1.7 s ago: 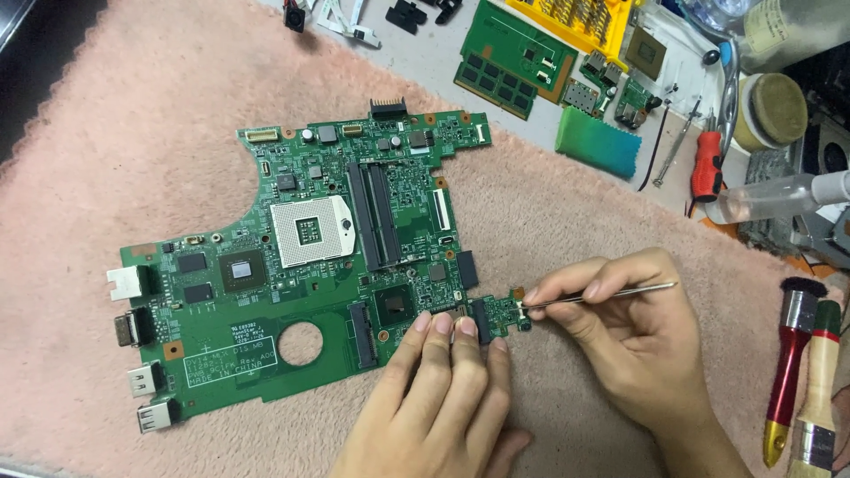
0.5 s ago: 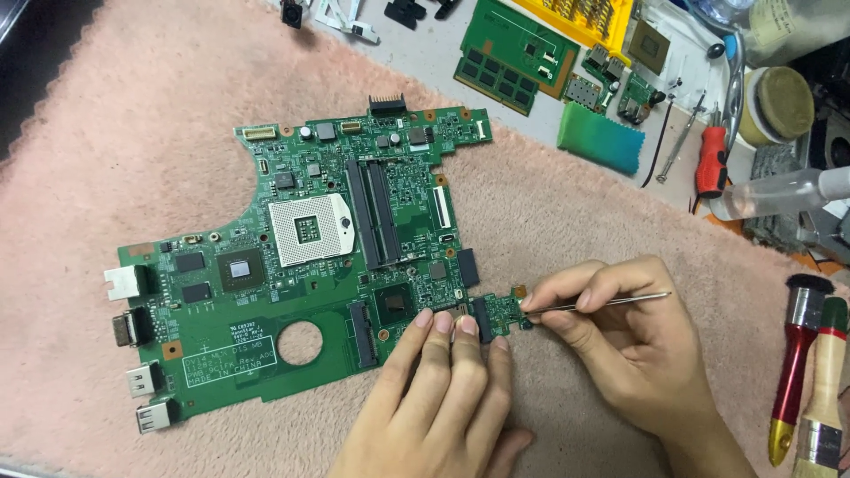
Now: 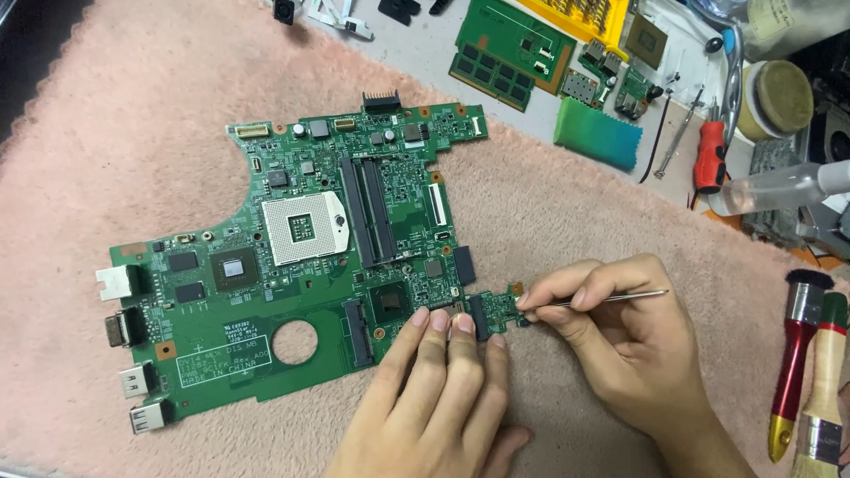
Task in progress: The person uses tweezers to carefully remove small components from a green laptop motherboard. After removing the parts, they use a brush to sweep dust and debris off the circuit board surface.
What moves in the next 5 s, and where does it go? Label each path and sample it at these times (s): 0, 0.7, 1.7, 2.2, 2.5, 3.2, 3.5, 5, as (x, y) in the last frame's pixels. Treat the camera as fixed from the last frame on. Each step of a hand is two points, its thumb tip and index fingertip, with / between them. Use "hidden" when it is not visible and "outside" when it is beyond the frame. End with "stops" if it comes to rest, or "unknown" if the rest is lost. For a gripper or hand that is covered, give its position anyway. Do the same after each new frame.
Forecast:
metal tweezers: (595, 300) (598, 299) (605, 291) (607, 342) (584, 365) (577, 374) (635, 293) (639, 313)
right hand: (550, 310)/(588, 302) (551, 307)/(590, 299) (559, 304)/(599, 296) (543, 318)/(589, 338) (531, 323)/(568, 352) (528, 323)/(556, 357) (583, 302)/(637, 286) (583, 327)/(602, 319)

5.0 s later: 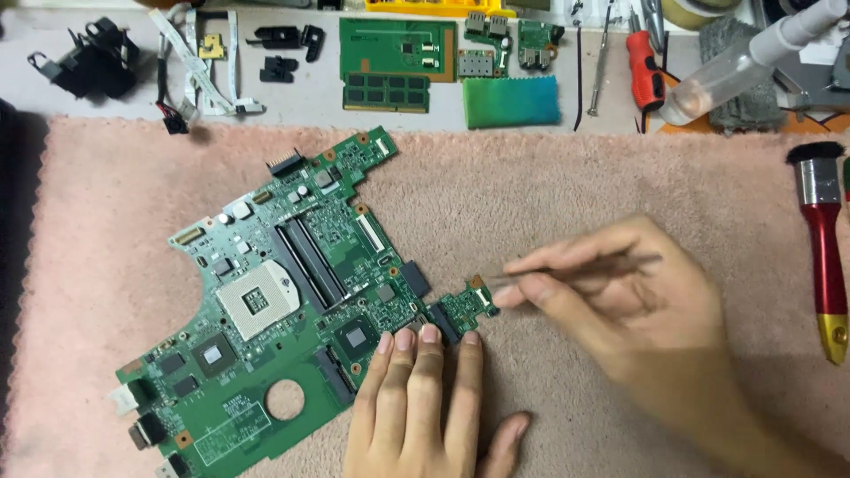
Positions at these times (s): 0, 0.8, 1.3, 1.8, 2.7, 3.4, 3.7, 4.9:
metal tweezers: (578, 271) (542, 357) (551, 358) (543, 283) (559, 281) (546, 354) (545, 358) (546, 361)
right hand: (530, 302)/(543, 289) (500, 344)/(510, 344) (517, 340)/(513, 354) (512, 313)/(528, 286) (521, 310)/(550, 289) (500, 340)/(516, 347) stops

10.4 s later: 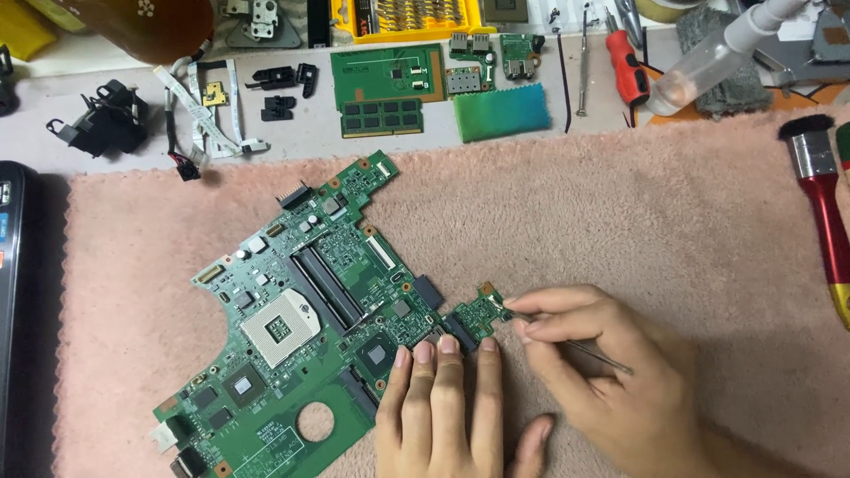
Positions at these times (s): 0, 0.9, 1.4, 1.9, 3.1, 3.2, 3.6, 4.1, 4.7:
metal tweezers: (571, 343) (563, 346) (563, 342) (564, 344) (577, 286) (560, 277) (550, 269) (560, 266) (565, 332)
right hand: (524, 328)/(539, 334) (523, 327)/(535, 339) (521, 326)/(531, 335) (520, 327)/(532, 337) (530, 318)/(551, 285) (524, 311)/(540, 277) (524, 298)/(541, 274) (527, 292)/(549, 271) (519, 323)/(561, 333)

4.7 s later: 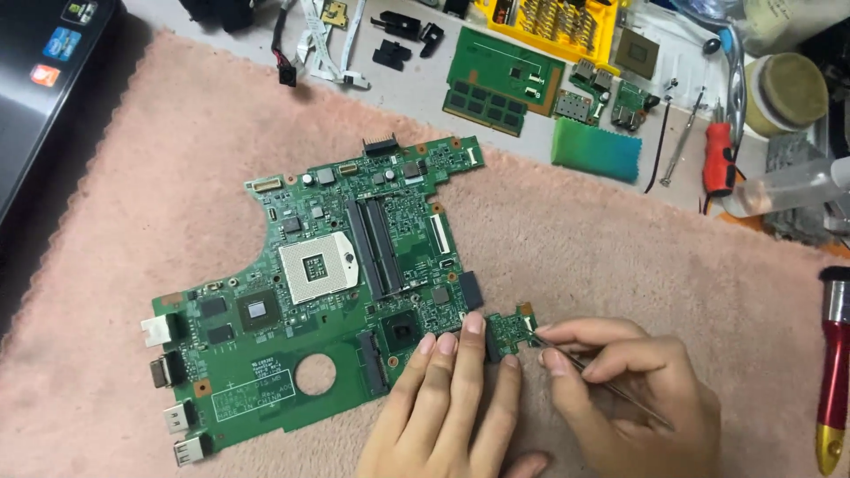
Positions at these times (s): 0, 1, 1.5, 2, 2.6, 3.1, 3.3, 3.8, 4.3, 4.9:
metal tweezers: (600, 380) (610, 335) (610, 335) (608, 334) (615, 343) (608, 362) (604, 364) (610, 340) stops
right hand: (553, 355)/(598, 379) (564, 343)/(603, 328) (567, 337)/(607, 330) (563, 339)/(606, 332) (561, 341)/(598, 341) (549, 340)/(573, 351) (548, 340)/(574, 355) (559, 336)/(596, 325) (555, 334)/(579, 336) (557, 337)/(579, 336)

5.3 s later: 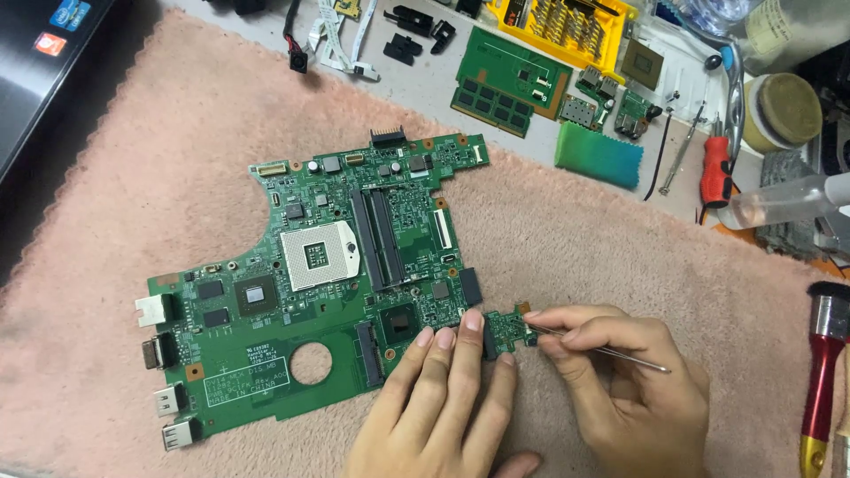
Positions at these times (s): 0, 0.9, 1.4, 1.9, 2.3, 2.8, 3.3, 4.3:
metal tweezers: (600, 349) (598, 372) (604, 360) (599, 357) (598, 355) (640, 311) (610, 338) outside
green laptop motherboard: (341, 295) (341, 295) (341, 295) (341, 295) (341, 295) (341, 295) (350, 269) (473, 292)
left hand: (540, 466)/(505, 356) (540, 468)/(506, 356) (540, 466)/(505, 356) (541, 467)/(506, 354) (542, 464)/(507, 359) (408, 456)/(393, 444) (212, 372)/(146, 305) (249, 366)/(298, 257)
right hand: (546, 340)/(567, 343) (539, 340)/(565, 359) (551, 342)/(579, 346) (541, 339)/(571, 350) (550, 332)/(570, 347) (625, 309)/(572, 314) (606, 322)/(535, 327) outside/(845, 356)

